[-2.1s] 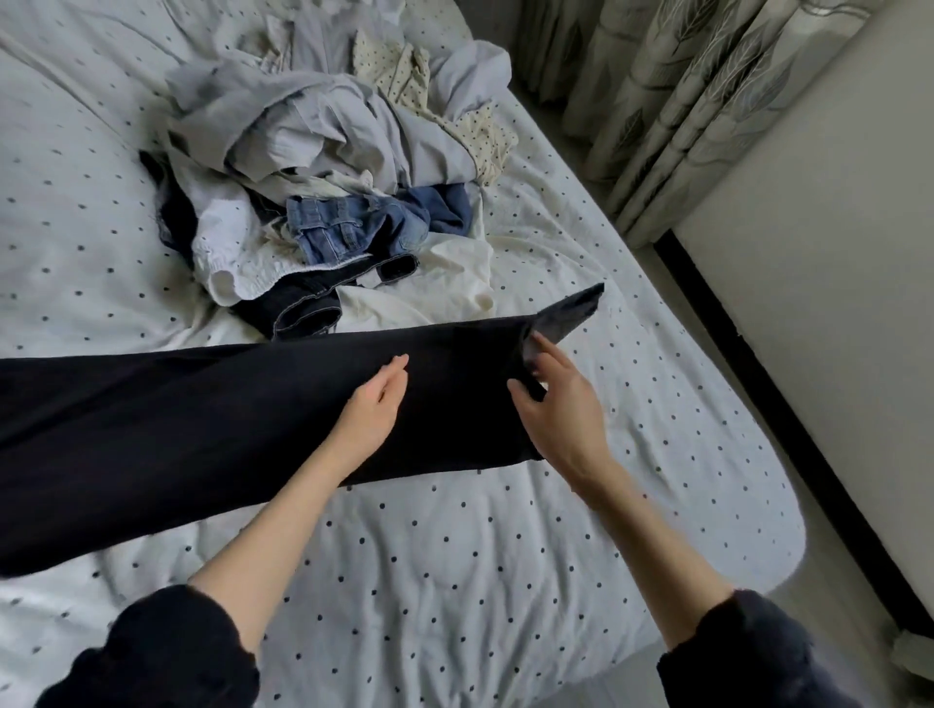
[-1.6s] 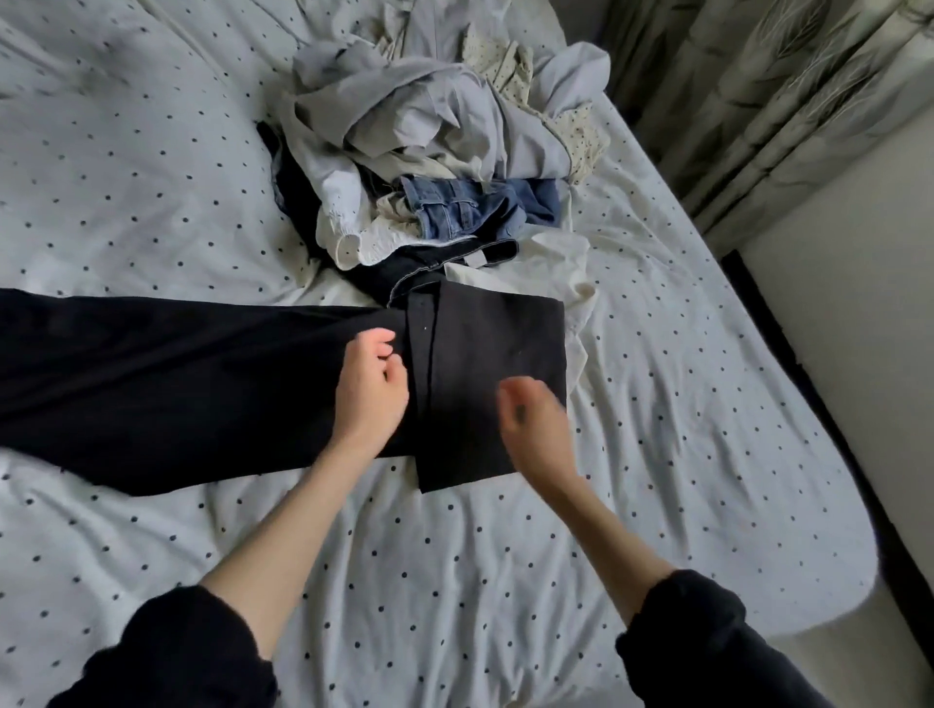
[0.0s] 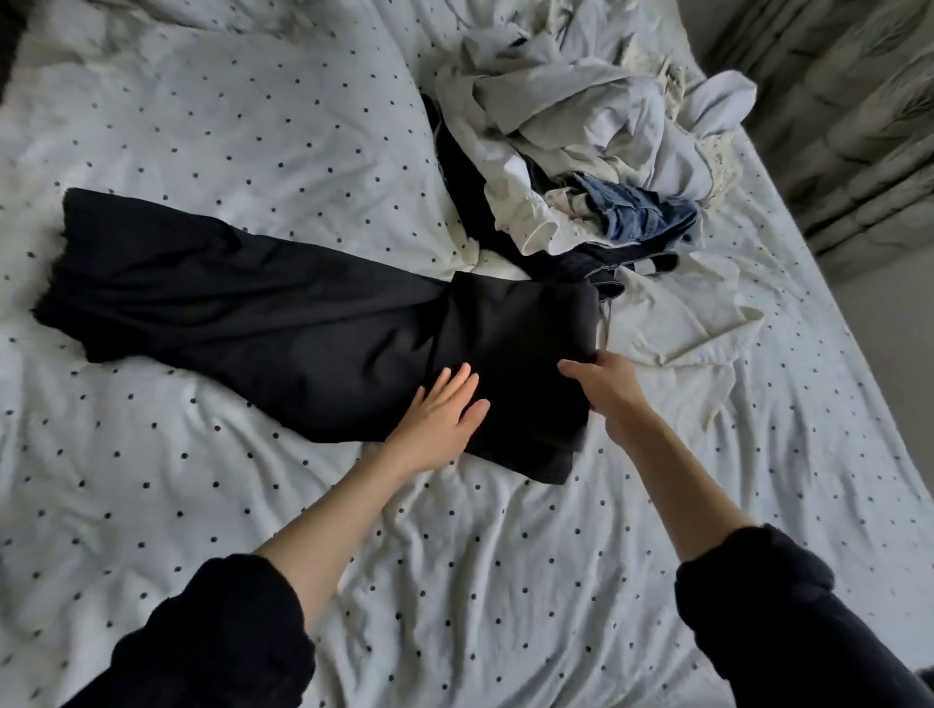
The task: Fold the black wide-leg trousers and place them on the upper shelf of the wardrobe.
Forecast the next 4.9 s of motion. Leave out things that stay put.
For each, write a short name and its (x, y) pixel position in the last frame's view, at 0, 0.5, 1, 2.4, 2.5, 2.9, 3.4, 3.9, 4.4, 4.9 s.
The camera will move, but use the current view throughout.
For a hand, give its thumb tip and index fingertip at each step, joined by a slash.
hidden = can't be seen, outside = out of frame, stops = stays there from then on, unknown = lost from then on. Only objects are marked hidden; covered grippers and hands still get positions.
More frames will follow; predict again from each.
black wide-leg trousers: (343, 343) (265, 313) (286, 309) (333, 317) (333, 315) (335, 321) (359, 314) (344, 313) (269, 325) outside
left hand: (483, 399)/(475, 371) (247, 313)/(256, 283) (394, 423)/(360, 343) (325, 355)/(318, 308) (315, 353)/(311, 309) (296, 308)/(253, 255) (309, 303)/(273, 292) (269, 317)/(232, 300) (125, 426)/(70, 404) unknown
right hand: (560, 364)/(562, 364) (395, 290)/(392, 307) (417, 352)/(419, 355) (384, 337)/(386, 351) (381, 331)/(381, 346) (386, 337)/(400, 336) (411, 311)/(428, 307) (417, 314)/(410, 288) (393, 291)/(382, 236) unknown

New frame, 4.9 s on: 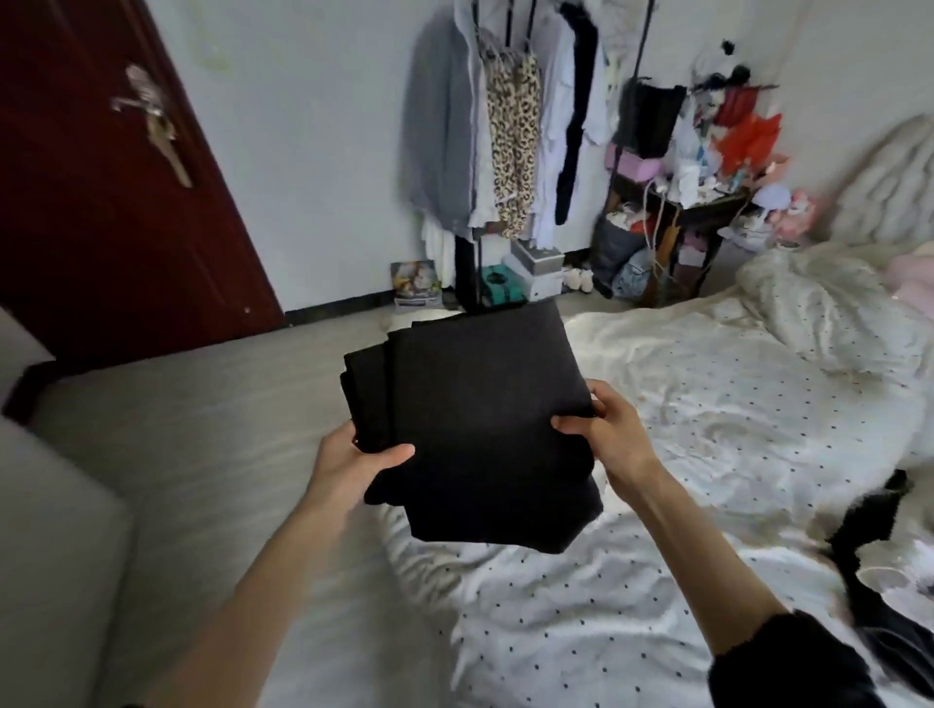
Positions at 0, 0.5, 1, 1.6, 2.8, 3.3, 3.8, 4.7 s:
black wide-leg trousers: (479, 426) outside hidden hidden hidden hidden hidden hidden
left hand: (414, 452)/(398, 426) outside unknown
right hand: (555, 429)/(557, 394) (116, 657)/(95, 601) unknown

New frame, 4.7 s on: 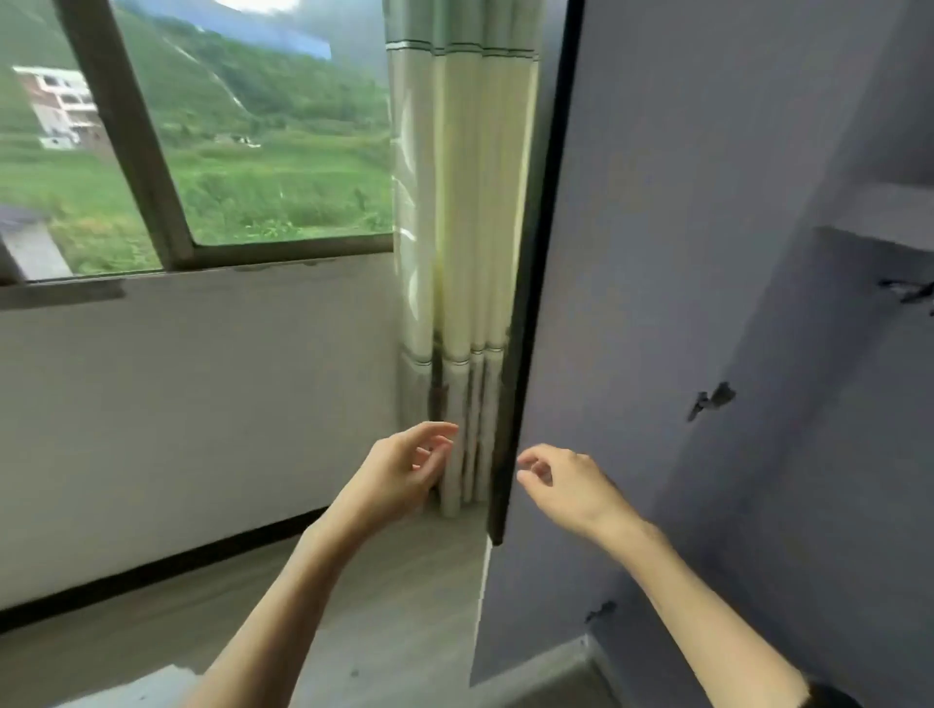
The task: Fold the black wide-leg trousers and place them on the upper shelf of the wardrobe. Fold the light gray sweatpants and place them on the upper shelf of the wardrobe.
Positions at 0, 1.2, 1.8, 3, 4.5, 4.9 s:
left hand: (449, 444)/(461, 428) outside outside unknown
right hand: (519, 466)/(514, 455) outside outside unknown

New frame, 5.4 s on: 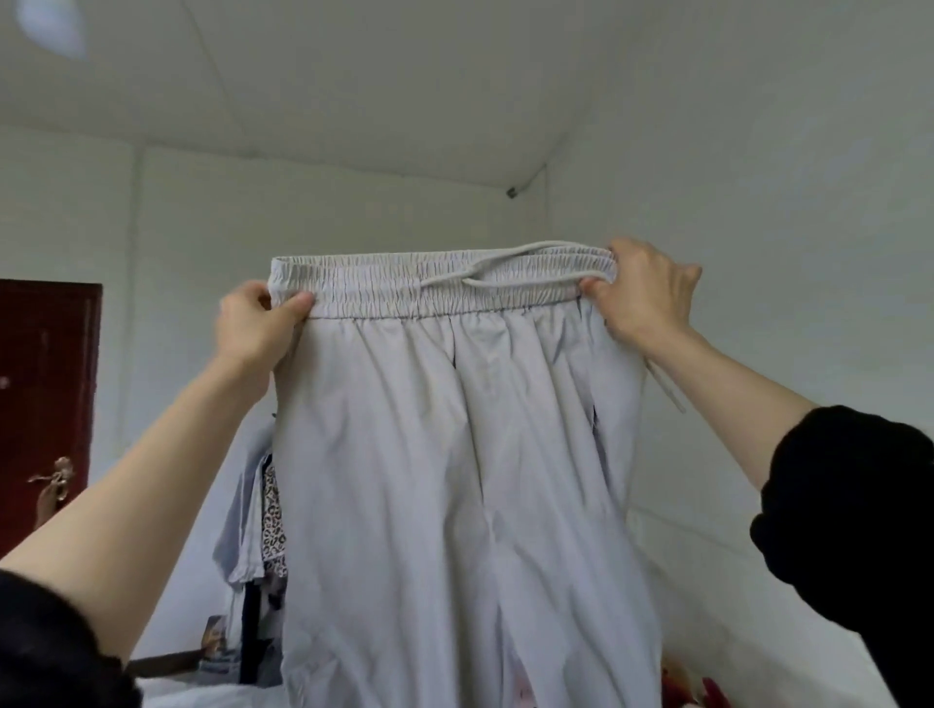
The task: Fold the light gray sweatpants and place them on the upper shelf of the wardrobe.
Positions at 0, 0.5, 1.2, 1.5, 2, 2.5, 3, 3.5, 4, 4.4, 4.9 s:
light gray sweatpants: (467, 533) (487, 645) (477, 703) outside outside outside outside outside outside outside outside
left hand: (308, 292)/(299, 301) (361, 393)/(343, 389) (338, 479)/(332, 475) (312, 691)/(297, 691) outside outside outside outside outside outside outside
right hand: (587, 274)/(604, 270) (610, 399)/(643, 393) (613, 434)/(625, 450) (612, 645)/(613, 642) outside outside outside outside outside outside outside

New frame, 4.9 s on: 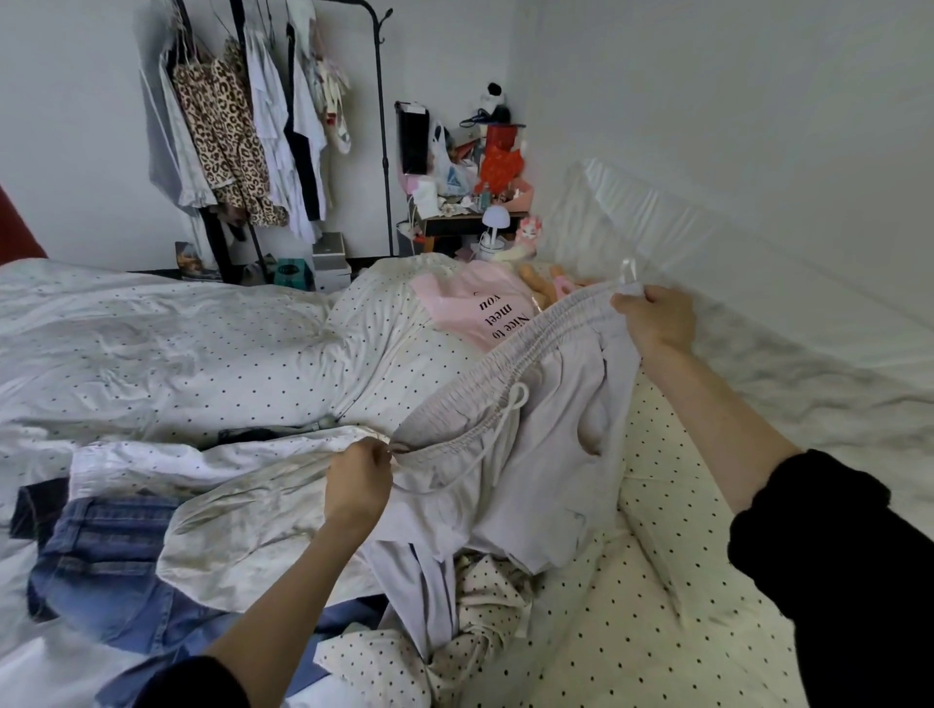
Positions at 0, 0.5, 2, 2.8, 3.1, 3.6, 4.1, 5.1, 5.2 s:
light gray sweatpants: (496, 482) (484, 468) outside (581, 389) (617, 465) (698, 448) (694, 472) (643, 485) (631, 493)
left hand: (379, 448)/(383, 456) (406, 476)/(386, 435) unknown
right hand: (617, 302)/(620, 311) (573, 304)/(577, 309) outside (924, 133)/(919, 152) (872, 320)/(882, 334) (832, 389)/(829, 401) (756, 426)/(760, 415) (612, 607)/(593, 569) (596, 618)/(576, 579)

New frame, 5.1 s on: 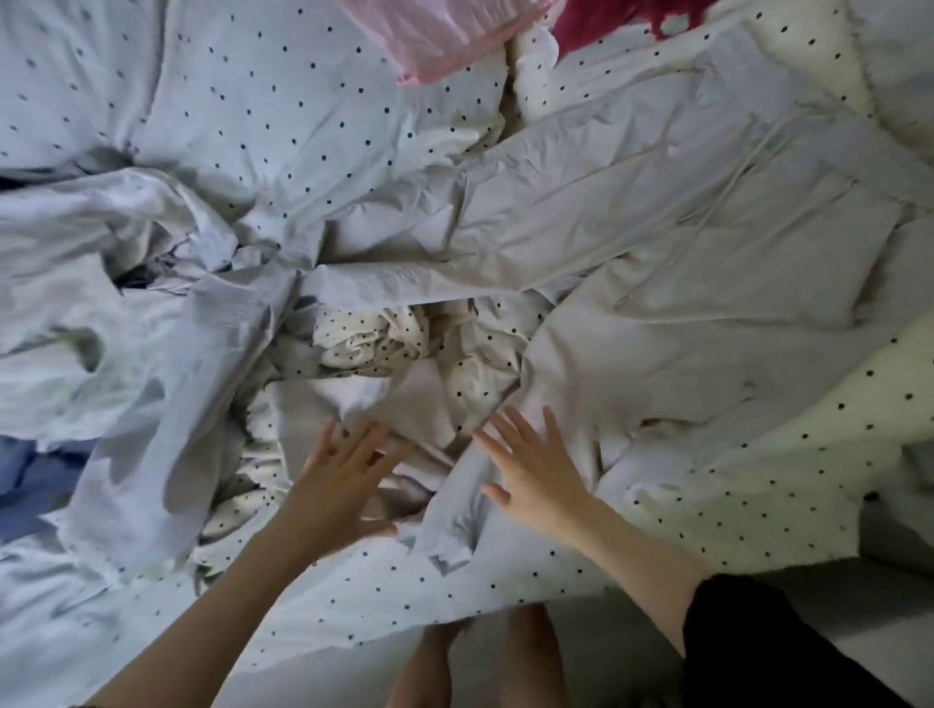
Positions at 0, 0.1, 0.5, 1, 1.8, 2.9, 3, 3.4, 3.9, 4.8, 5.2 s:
light gray sweatpants: (598, 292) (565, 309) (554, 324) (525, 325) (540, 331) (458, 319) (438, 327) (394, 310) (385, 291) (371, 309) (372, 325)
left hand: (367, 568)/(379, 477) (308, 601)/(347, 491) (300, 445)/(296, 458) (169, 475)/(186, 431) (244, 505)/(248, 510) (113, 539)/(119, 537) (95, 506)/(85, 500) outside/(5, 479) outside/(2, 419) outside/(25, 457) outside
right hand: (480, 476)/(471, 419) (450, 490)/(438, 433) (472, 514)/(476, 506) (426, 433)/(429, 392) (428, 441)/(433, 431) (341, 420)/(349, 413) (309, 417)/(307, 390) (222, 397)/(178, 341) (177, 343)/(176, 307) (245, 394)/(232, 390) (249, 438)/(241, 425)

